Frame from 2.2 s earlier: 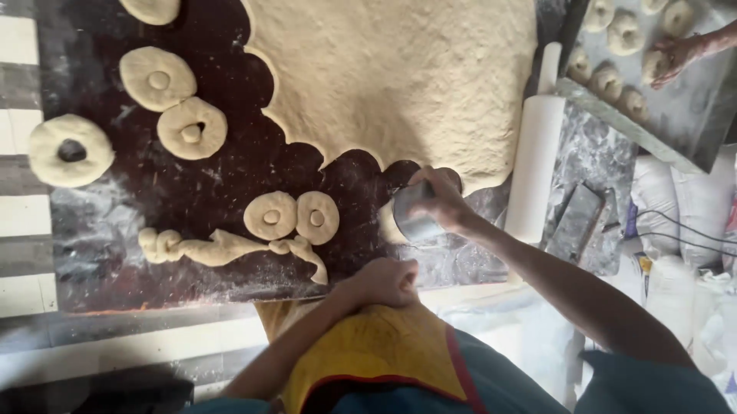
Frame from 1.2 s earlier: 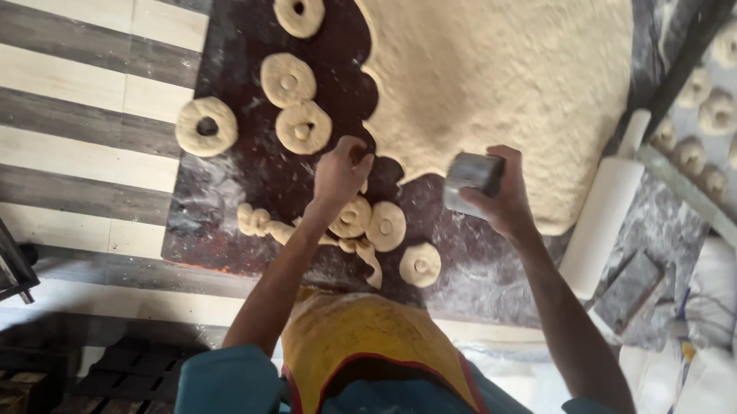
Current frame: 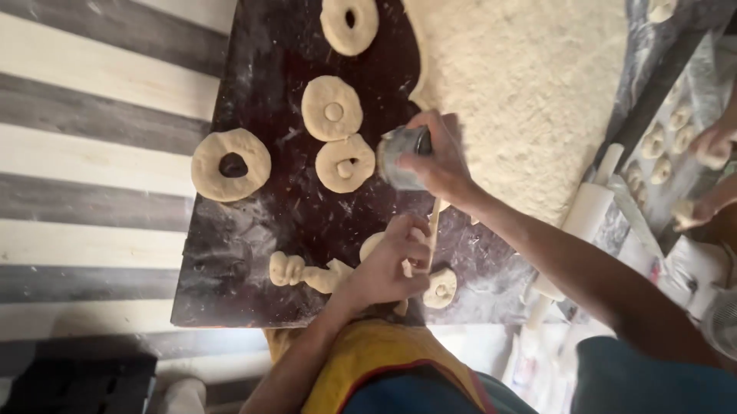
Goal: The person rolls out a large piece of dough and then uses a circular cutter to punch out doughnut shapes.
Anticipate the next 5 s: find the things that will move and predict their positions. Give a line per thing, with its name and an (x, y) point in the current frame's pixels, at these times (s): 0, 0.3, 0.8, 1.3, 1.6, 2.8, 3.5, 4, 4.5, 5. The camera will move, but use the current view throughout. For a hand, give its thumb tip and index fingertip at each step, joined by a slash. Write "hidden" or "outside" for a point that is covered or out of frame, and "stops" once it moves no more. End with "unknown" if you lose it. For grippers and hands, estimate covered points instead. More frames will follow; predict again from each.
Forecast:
round metal doughnut cutter: (404, 158) (478, 151) (424, 170) (429, 151) (481, 199) (463, 153) (494, 220) (420, 184) (489, 234) (508, 226)
left hand: (428, 277)/(417, 272) (404, 221)/(390, 208) (407, 210)/(391, 193) (415, 298)/(416, 287) (397, 292)/(397, 267) (452, 292)/(450, 278) (417, 248)/(399, 234) (421, 249)/(409, 232) (439, 250)/(431, 235) (472, 302)/(478, 281)
right hand: (403, 162)/(417, 130) (469, 156)/(476, 123) (423, 198)/(415, 176) (413, 173)/(418, 147) (485, 192)/(481, 165) (442, 172)/(455, 142) (519, 218)/(499, 183) (420, 185)/(404, 145) (477, 244)/(499, 207) (480, 249)/(496, 221)

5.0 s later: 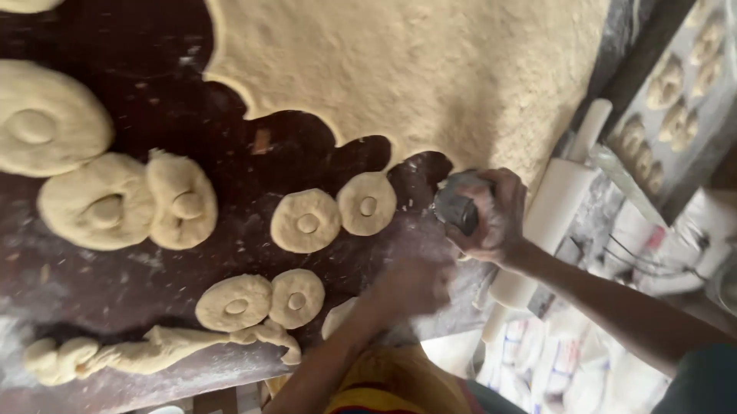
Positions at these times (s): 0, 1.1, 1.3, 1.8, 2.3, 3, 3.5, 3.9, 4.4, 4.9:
round metal doughnut cutter: (462, 204) (464, 232) (448, 238) (443, 206) (481, 221) (491, 255) (480, 261) (500, 295) (471, 261) (458, 260)
strip of dough trimmings: hidden hidden hidden (437, 268) (433, 257) (425, 276) (422, 289) (493, 344) (482, 337) outside
left hand: (448, 296)/(449, 271) (435, 272)/(419, 244) (437, 263)/(416, 240) (434, 300)/(424, 291) (421, 305)/(417, 296) (424, 314)/(417, 303) (414, 319)/(414, 310) (491, 361)/(481, 349) (477, 347)/(474, 340) outside
right hand: (442, 235)/(446, 203) (457, 242)/(468, 209) (443, 253)/(441, 225) (440, 230)/(440, 205) (481, 213)/(466, 191) (498, 255)/(492, 220) (487, 262)/(473, 233) (525, 292)/(504, 260) (464, 263)/(472, 236) (447, 261)/(460, 230)

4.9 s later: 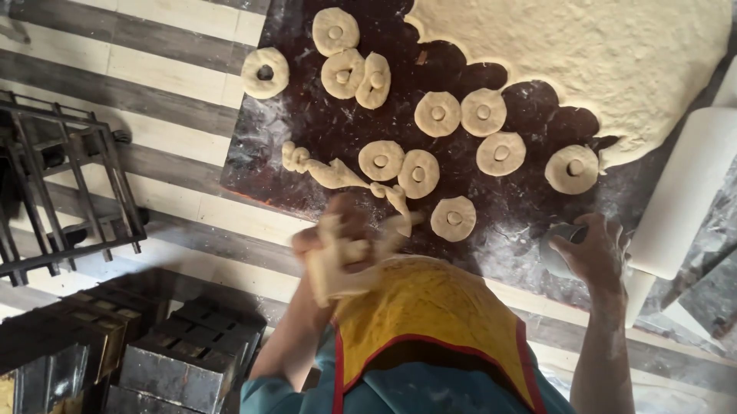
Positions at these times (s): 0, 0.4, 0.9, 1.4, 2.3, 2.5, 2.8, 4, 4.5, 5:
round metal doughnut cutter: (563, 250) (563, 240) (574, 253) (557, 234) (553, 227) hidden hidden (546, 262) (546, 270) (563, 267)
twisted dough scraps: (337, 175) (337, 175) (362, 194) (395, 235) outside outside outside stops
strip of dough trimmings: (343, 262) (274, 207) hidden hidden hidden hidden hidden hidden hidden hidden
squashed raw doughnut: (373, 80) (373, 80) (373, 80) (373, 80) (373, 80) (373, 80) (373, 80) (375, 151) (385, 154) (392, 144)
left hand: (322, 248)/(336, 229) (279, 188)/(269, 177) (350, 197)/(338, 171) (398, 246)/(392, 216) outside outside outside (392, 137)/(387, 110) (402, 154)/(406, 135) (390, 139)/(388, 99)
right hand: (548, 244)/(577, 220) (549, 240)/(585, 214) (561, 249)/(597, 230) (542, 228)/(578, 215) (536, 230)/(564, 206) (535, 238)/(561, 213) (528, 221)/(555, 198) (534, 251)/(557, 237) (531, 254)/(556, 242) (548, 254)/(575, 240)

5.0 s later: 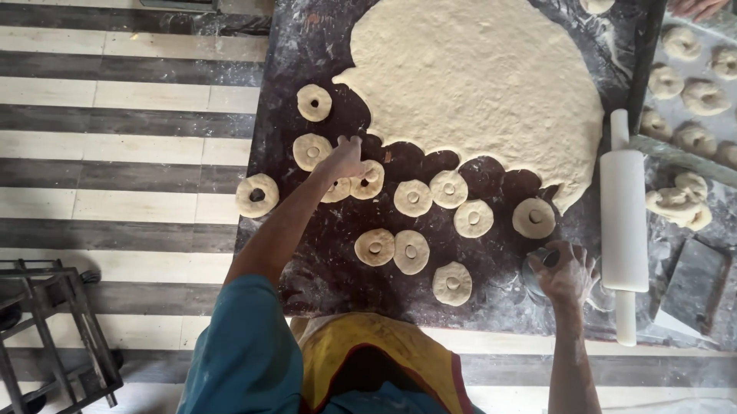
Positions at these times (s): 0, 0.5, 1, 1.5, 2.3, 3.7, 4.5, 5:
round metal doughnut cutter: (544, 273) (546, 277) (550, 275) (555, 275) (557, 271) (531, 256) (339, 108) (332, 76)
squashed raw doughnut: (366, 179) (387, 183) (392, 170) (311, 210) stops
raw doughnut with loose centre: (334, 187) (334, 187) (334, 187) (355, 172) (341, 176) (312, 181) (276, 223) (276, 223)
left hand: (364, 175)/(358, 141) (391, 182)/(396, 165) (381, 170)/(382, 130) (360, 182)/(365, 170) (358, 199)/(365, 186) (317, 179)/(318, 170) (304, 84)/(302, 78) (301, 80)/(294, 60)
right hand: (527, 262)/(549, 246) (532, 264)/(554, 250) (537, 263)/(560, 251) (541, 265)/(565, 252) (542, 260)/(565, 246) (511, 264)/(546, 231) (342, 94)/(356, 78) (320, 82)/(342, 49)

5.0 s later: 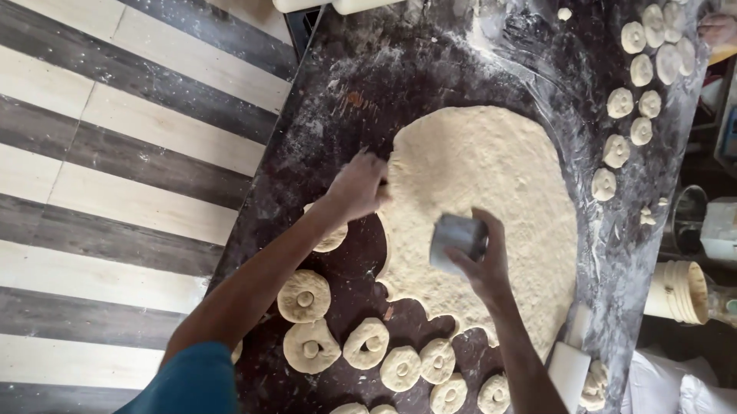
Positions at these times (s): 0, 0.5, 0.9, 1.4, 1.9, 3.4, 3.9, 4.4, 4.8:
round metal doughnut cutter: (458, 244) (418, 184) (403, 180) (453, 240) (456, 269) (404, 224) (382, 209) (378, 196) (444, 278)
round raw doughnut: hidden hidden hidden (363, 210) (363, 210) (363, 210) (366, 229) (361, 222) (355, 234)
left hand: (389, 193)/(385, 164) (388, 197)/(397, 179) (385, 253)/(387, 241) (396, 325)/(387, 310) (398, 277)/(381, 271) (362, 198)/(358, 183) (358, 220)/(356, 201) (355, 215)/(352, 205) (362, 218)/(360, 202)
right hand: (449, 252)/(471, 210) (409, 200)/(408, 165) (383, 202)/(392, 169) (461, 228)/(454, 207) (468, 269)/(460, 238) (410, 222)/(408, 193) (381, 202)/(367, 171) (374, 190)/(357, 161) (455, 280)/(448, 232)

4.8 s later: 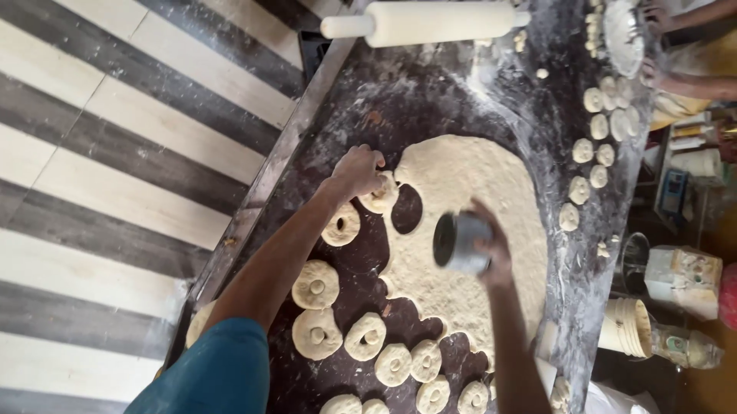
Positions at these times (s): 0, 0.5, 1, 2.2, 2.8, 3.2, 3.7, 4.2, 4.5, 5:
round metal doughnut cutter: (462, 243) (429, 374) (457, 293) (462, 239) (432, 211) (444, 185) (472, 191) (442, 241) (455, 222) (479, 222)
round raw doughnut: (379, 192) (368, 164) (396, 134) stops
left hand: (385, 179)/(385, 164) (383, 204)/(379, 181) (402, 178)/(396, 177) (409, 235)/(409, 235) (409, 207)/(415, 186) (430, 227)/(426, 219) (418, 262)/(414, 254) (414, 247)/(423, 229) (439, 269)/(443, 260) (434, 298)/(430, 277)
right hand: (475, 244)/(470, 203) (469, 364)/(452, 313) (494, 304)/(476, 268) (448, 248)/(477, 215) (426, 235)/(432, 193) (428, 196)/(444, 164) (460, 192)/(479, 170) (436, 258)/(439, 231) (437, 240)/(448, 215) (475, 223)/(483, 204)

